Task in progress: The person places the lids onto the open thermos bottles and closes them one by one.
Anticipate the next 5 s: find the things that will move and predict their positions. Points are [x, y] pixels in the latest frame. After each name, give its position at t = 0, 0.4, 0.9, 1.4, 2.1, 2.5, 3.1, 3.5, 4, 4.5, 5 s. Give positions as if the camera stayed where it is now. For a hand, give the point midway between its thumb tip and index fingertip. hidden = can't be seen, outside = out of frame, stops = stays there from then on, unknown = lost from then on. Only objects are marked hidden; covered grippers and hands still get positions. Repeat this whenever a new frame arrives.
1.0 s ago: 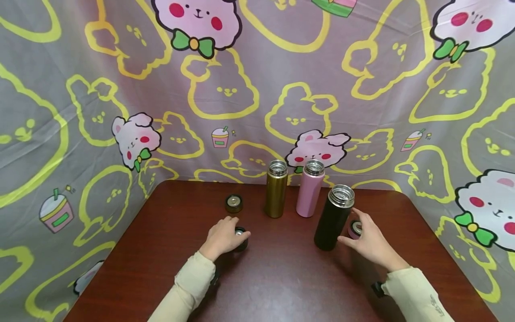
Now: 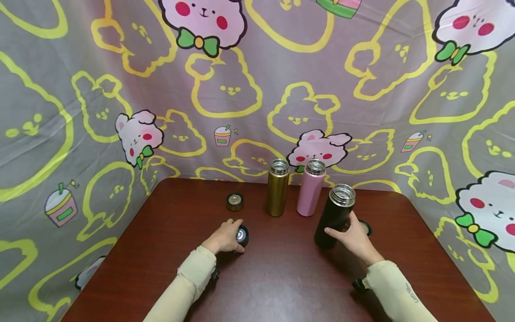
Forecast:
black thermos lid: [241, 235] [242, 236] [243, 234] [248, 231] [251, 226] [253, 223] [255, 220] [258, 216] [259, 213] stops
black thermos bottle: [335, 217] [334, 218] [335, 217] [331, 220] [325, 225] [320, 229] [313, 231] stops
left hand: [243, 236] [243, 238] [245, 238] [251, 232] [254, 228] [256, 223] [257, 220] [261, 217] [263, 214] stops
right hand: [332, 218] [331, 217] [331, 217] [327, 221] [320, 228] [316, 230] [309, 233] [307, 234] [307, 235] [310, 233] [312, 232]

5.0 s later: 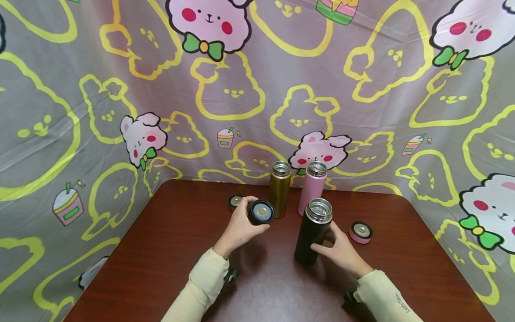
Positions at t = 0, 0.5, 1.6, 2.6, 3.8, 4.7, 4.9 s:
black thermos lid: [261, 212] [261, 211] [262, 211] [268, 210] [279, 207] [297, 200] [301, 199]
left hand: [263, 213] [265, 211] [268, 210] [271, 211] [283, 206] [303, 199] [306, 198]

